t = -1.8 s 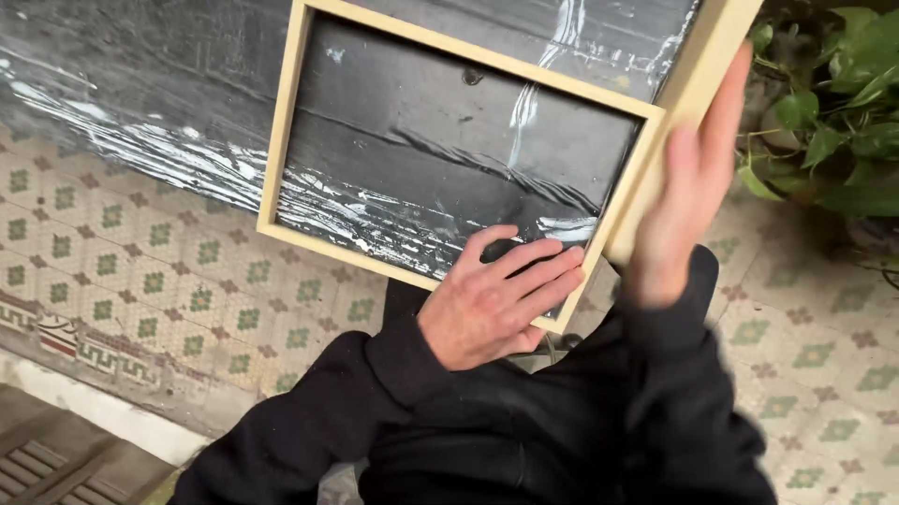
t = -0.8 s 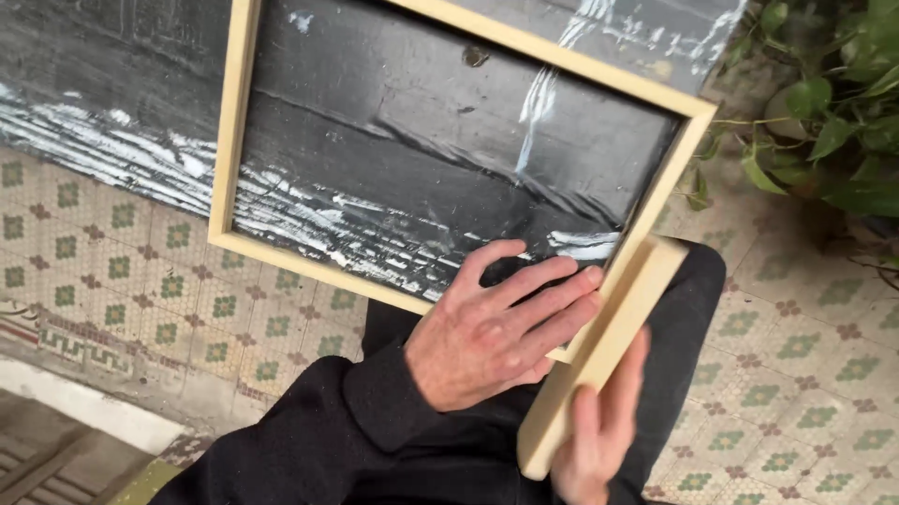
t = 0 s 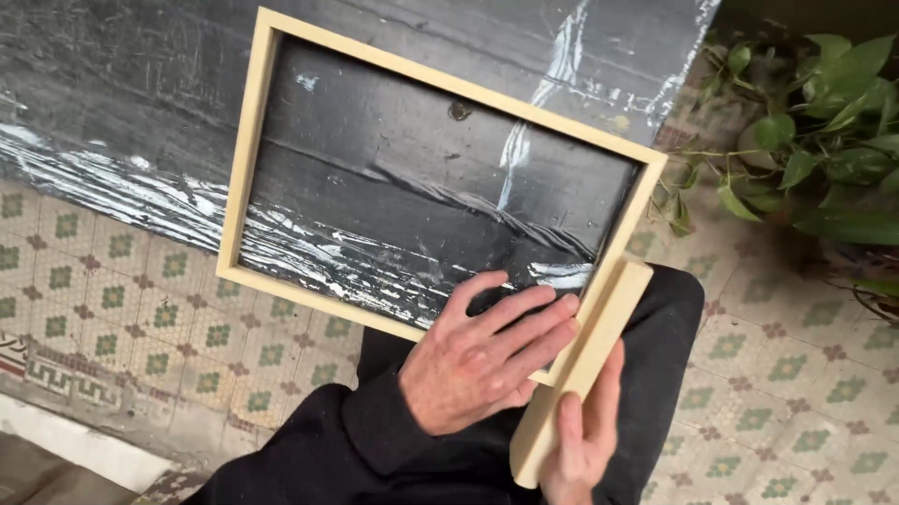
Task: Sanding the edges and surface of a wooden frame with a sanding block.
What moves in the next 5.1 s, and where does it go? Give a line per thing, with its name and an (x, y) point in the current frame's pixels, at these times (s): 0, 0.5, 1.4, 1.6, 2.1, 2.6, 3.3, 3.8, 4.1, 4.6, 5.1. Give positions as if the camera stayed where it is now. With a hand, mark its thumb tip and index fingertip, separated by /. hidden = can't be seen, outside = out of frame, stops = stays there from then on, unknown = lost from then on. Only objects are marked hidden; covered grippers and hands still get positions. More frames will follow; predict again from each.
rectangular wooden frame: (433, 196) (439, 201) (434, 203) (428, 197) (431, 203) (433, 211) (428, 210) (449, 205) (447, 212) (433, 216) (433, 212)
long wooden sanding block: (583, 368) (632, 301) (665, 195) (611, 311) (593, 356) (618, 307) (579, 370) (768, 240) (601, 355) (623, 312) (677, 189)
left hand: (532, 385)/(572, 318) (534, 383)/(578, 324) (525, 368)/(561, 312) (523, 375)/(562, 318) (527, 376)/(562, 316) (526, 379)/(556, 329) (524, 387)/(565, 324) (528, 380)/(575, 311) (537, 389)/(576, 325) (534, 386)/(570, 320) (531, 384)/(569, 320)
right hand: (577, 375)/(631, 321) (604, 334)/(662, 276) (629, 248)/(684, 194) (583, 349)/(636, 295) (593, 363)/(643, 304) (588, 337)/(627, 290) (553, 404)/(594, 360) (797, 255)/(801, 189) (597, 376)/(632, 323) (608, 323)/(668, 263) (651, 219)/(717, 150)

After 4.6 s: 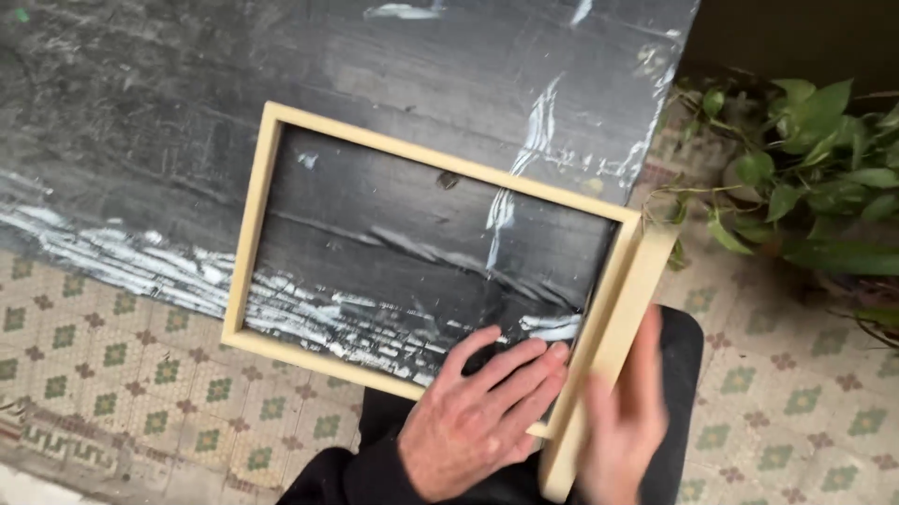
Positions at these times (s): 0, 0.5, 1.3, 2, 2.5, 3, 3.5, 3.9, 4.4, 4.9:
rectangular wooden frame: (424, 269) (424, 266) (441, 266) (425, 282) (483, 279) (483, 279) (420, 273) (496, 304) (507, 259) (521, 248)
long wooden sanding block: (610, 353) (648, 238) (665, 338) (632, 375) (653, 370) (670, 372) (682, 386) (712, 418) (634, 405) (636, 375)
left hand: (530, 430)/(560, 364) (527, 427)/(559, 363) (527, 432)/(567, 362) (539, 444)/(540, 419) (593, 278)/(643, 159) (504, 462)/(503, 455) (428, 163)/(433, 140) (401, 247)/(388, 232) (391, 230)/(374, 224) (543, 473)/(552, 422)
right hand: (596, 365)/(649, 305) (627, 266)/(680, 202) (662, 340)/(694, 290) (633, 373)/(653, 330) (649, 374)/(673, 328) (666, 378)/(694, 333) (680, 393)/(710, 346) (727, 435)/(749, 365) (651, 428)/(673, 346) (648, 397)/(676, 316)

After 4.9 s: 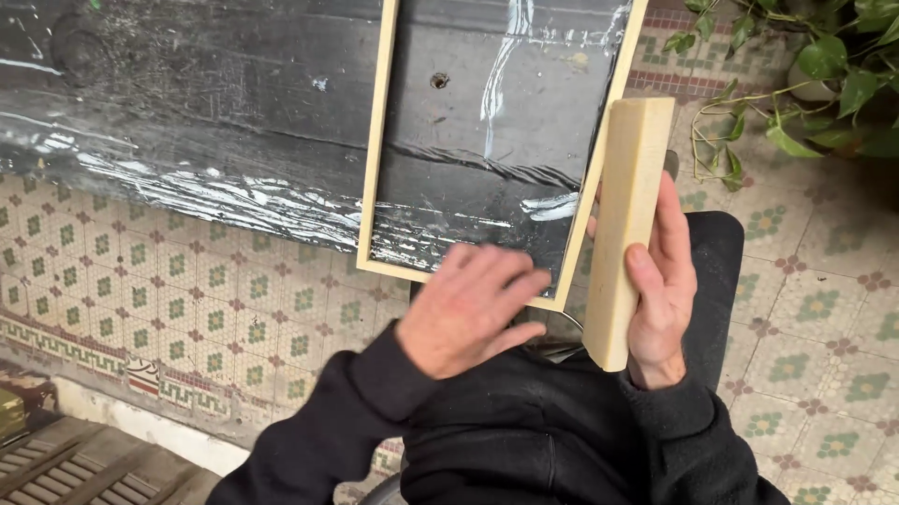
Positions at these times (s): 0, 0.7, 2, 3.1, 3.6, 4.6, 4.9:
rectangular wooden frame: (499, 119) (513, 114) (497, 114) (486, 112) (490, 91) stops
long wooden sanding block: (627, 231) (604, 271) (626, 150) (578, 161) (603, 124) (572, 269) (589, 129)
left hand: (541, 329)/(541, 275) (552, 297)/(576, 242) (536, 297)/(568, 242) (522, 286)/(550, 234) (521, 275)/(544, 221) stops
right hand: (635, 245)/(664, 170) (596, 276)/(637, 226) (614, 189)/(655, 139) (581, 155)/(599, 108) (588, 169)/(629, 114) (572, 262)/(608, 198) (587, 133)/(630, 81)

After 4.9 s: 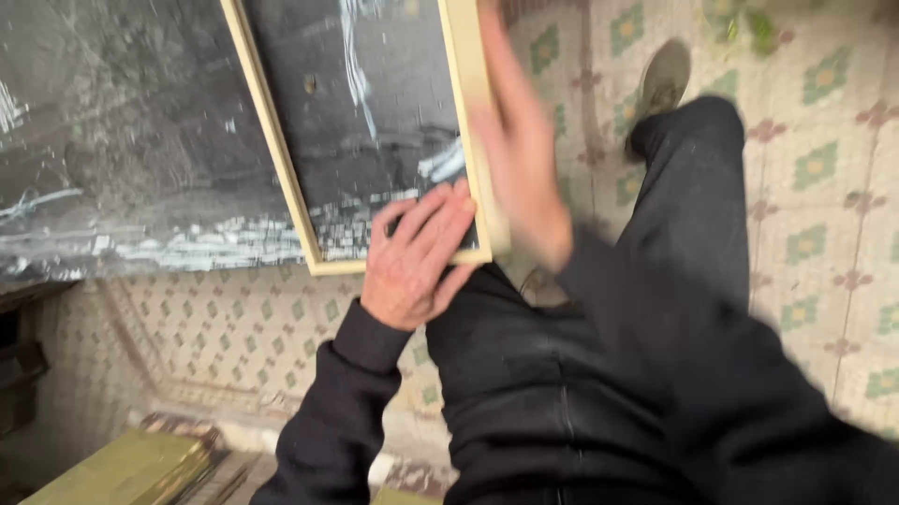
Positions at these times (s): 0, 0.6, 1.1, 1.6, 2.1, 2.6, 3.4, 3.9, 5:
rectangular wooden frame: (365, 98) (360, 86) (363, 96) (375, 103) (379, 96) (393, 112) (400, 117) (391, 108) (367, 108)
long wooden sanding block: (475, 98) (497, 257) (497, 164) (474, 82) outside outside outside outside (480, 108)
left hand: (472, 260)/(467, 202) (472, 256)/(466, 194) (473, 261)/(471, 197) (477, 266)/(470, 205) (469, 265)/(460, 196) (470, 268)/(472, 187) (465, 258)/(467, 186) (460, 256)/(460, 180) (483, 257)/(465, 192)
right hand: (475, 102)/(493, 34) (495, 249)/(509, 176) (497, 179)/(516, 107) (475, 122)/(504, 48) (459, 2)/outside outside outside outside (483, 127)/(494, 50)

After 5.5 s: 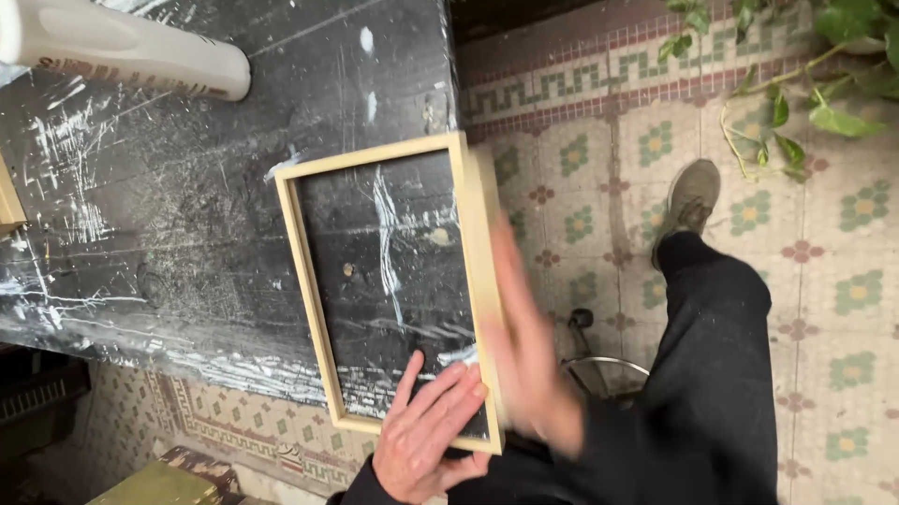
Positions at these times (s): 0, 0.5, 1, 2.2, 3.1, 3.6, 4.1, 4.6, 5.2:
rectangular wooden frame: (393, 292) (401, 298) (398, 283) (423, 280) (426, 288) (419, 279) stops
long wooden sanding block: (486, 281) (484, 216) (484, 230) (488, 204) (484, 223) (513, 384) (489, 372) (483, 312) (481, 155)
left hand: (485, 441)/(480, 383) (488, 458)/(482, 392) (493, 455)/(482, 384) (488, 445)/(484, 374) (497, 458)/(489, 382) (488, 443)/(476, 375) (490, 439)/(477, 370) (490, 443)/(479, 372) (486, 451)/(481, 378)
right hand: (489, 310)/(501, 236) (484, 230)/(504, 156) (482, 260)/(499, 186) (471, 202)/(501, 132) (465, 217)/(491, 148) (502, 409)/(537, 348) (487, 396)/(493, 345) (478, 336)/(491, 274) (468, 167)/(498, 86)

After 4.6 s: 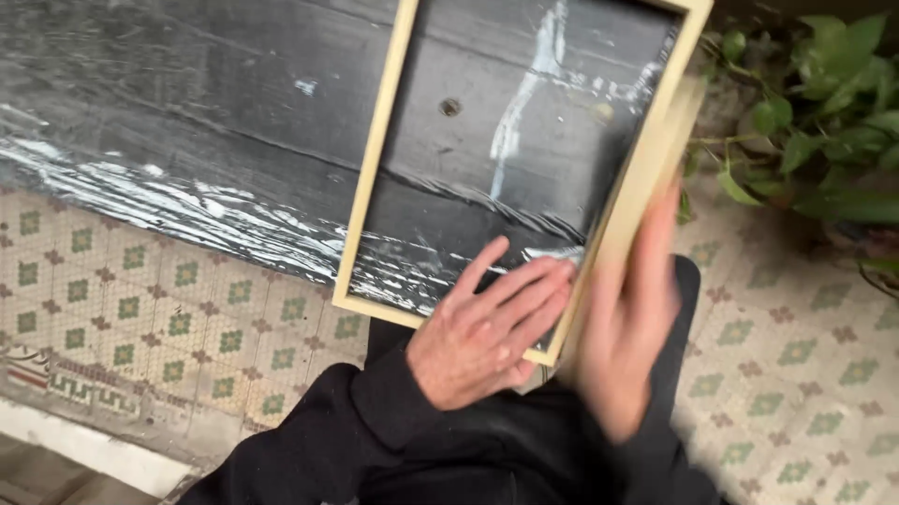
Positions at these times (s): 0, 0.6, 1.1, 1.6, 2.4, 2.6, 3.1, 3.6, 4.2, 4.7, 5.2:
rectangular wooden frame: (508, 154) (513, 157) (509, 164) (512, 153) (501, 158) (503, 149) (496, 159) (500, 158) (490, 190) (478, 181) (475, 186)
long wooden sanding block: (635, 217) (732, 31) (744, 6) (682, 141) (661, 145) (643, 209) (580, 337) (583, 311) (656, 293) (676, 324) (666, 353)
left hand: (525, 361)/(564, 284) (523, 368)/(570, 290) (529, 362)/(573, 288) (518, 364)/(566, 285) (529, 359)/(567, 291) (521, 368)/(568, 290) (520, 373)/(562, 295) (533, 360)/(564, 291) (487, 343)/(540, 280) outside (299, 146)/(282, 130)
right hand: (613, 242)/(671, 177) (732, 35)/outside (724, 25)/outside (668, 172)/(729, 102) (659, 140)/(725, 75) (610, 260)/(667, 198) (585, 345)/(633, 281) (561, 352)/(594, 308) (658, 293)/(690, 258) (685, 328)/(713, 287) (698, 379)/(678, 288)

